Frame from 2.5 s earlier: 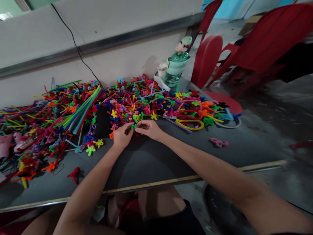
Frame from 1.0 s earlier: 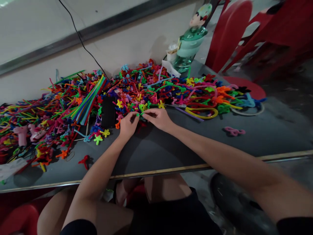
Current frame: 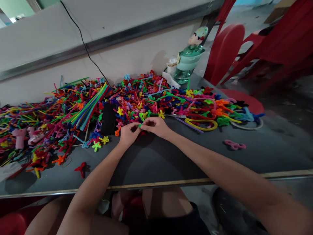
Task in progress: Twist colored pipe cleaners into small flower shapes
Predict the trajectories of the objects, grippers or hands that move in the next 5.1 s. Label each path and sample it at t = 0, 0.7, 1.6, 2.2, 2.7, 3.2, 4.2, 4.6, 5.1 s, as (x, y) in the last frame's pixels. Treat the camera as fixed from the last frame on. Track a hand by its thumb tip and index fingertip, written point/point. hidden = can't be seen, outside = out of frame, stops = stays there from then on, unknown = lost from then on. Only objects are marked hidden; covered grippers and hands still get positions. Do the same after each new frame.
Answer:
green pipe cleaner flower: (140, 126) (139, 126) (141, 124) (143, 125) (144, 124) (144, 125) (143, 129) (144, 131) (143, 127)
right hand: (141, 127)/(143, 128) (141, 128)/(143, 129) (142, 125)/(140, 123) (141, 127)/(144, 123) (143, 125)/(141, 122) (141, 126)/(141, 126) (142, 126)/(142, 126) (144, 129)/(144, 130) (145, 125)/(145, 127)

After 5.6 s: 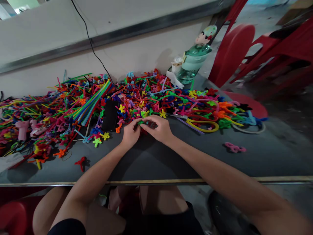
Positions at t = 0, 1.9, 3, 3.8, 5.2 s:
left hand: (139, 125)/(143, 119) (136, 123)/(137, 120) (137, 122)/(135, 124) (140, 123)/(136, 127) (139, 122)/(140, 121)
right hand: (142, 124)/(143, 122) (149, 131)/(145, 124) (138, 120)/(137, 121) (141, 120)/(139, 121) (142, 122)/(139, 118)

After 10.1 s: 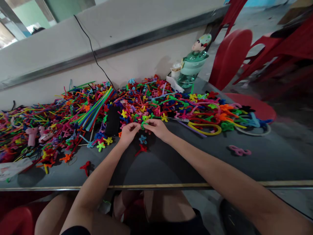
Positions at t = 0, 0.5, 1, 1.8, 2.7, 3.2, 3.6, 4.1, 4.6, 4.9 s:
left hand: (141, 124)/(141, 127) (139, 124)/(140, 124) (139, 125)/(140, 126) (138, 121)/(138, 122) (141, 124)/(142, 128) (142, 129)/(144, 125) (142, 131)/(144, 130) (144, 126)/(143, 129) (143, 124)/(143, 128) (142, 124)/(142, 125)
right hand: (141, 126)/(143, 127) (142, 125)/(141, 124) (143, 126)/(141, 125) (141, 123)/(141, 124) (143, 127)/(144, 128) (143, 128)/(147, 130) (143, 130)/(148, 131) (144, 128)/(149, 130) (143, 128)/(148, 129) (143, 122)/(144, 124)

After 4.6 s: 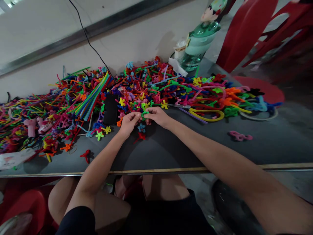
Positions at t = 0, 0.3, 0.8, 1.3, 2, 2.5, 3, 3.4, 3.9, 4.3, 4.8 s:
green pipe cleaner flower: (144, 114) (142, 109) (142, 111) (144, 107) (142, 108) (143, 112) (143, 112) (142, 113) (143, 112) (143, 114) (143, 110)
right hand: (141, 116)/(146, 118) (141, 111)/(142, 113) (139, 114)/(141, 113) (144, 107)/(145, 105) (142, 111)/(142, 111) (142, 115)/(140, 112) (141, 110)/(145, 115) (141, 115)/(142, 118) (141, 114)/(142, 115) (141, 115)/(142, 114) (140, 112)/(141, 111)

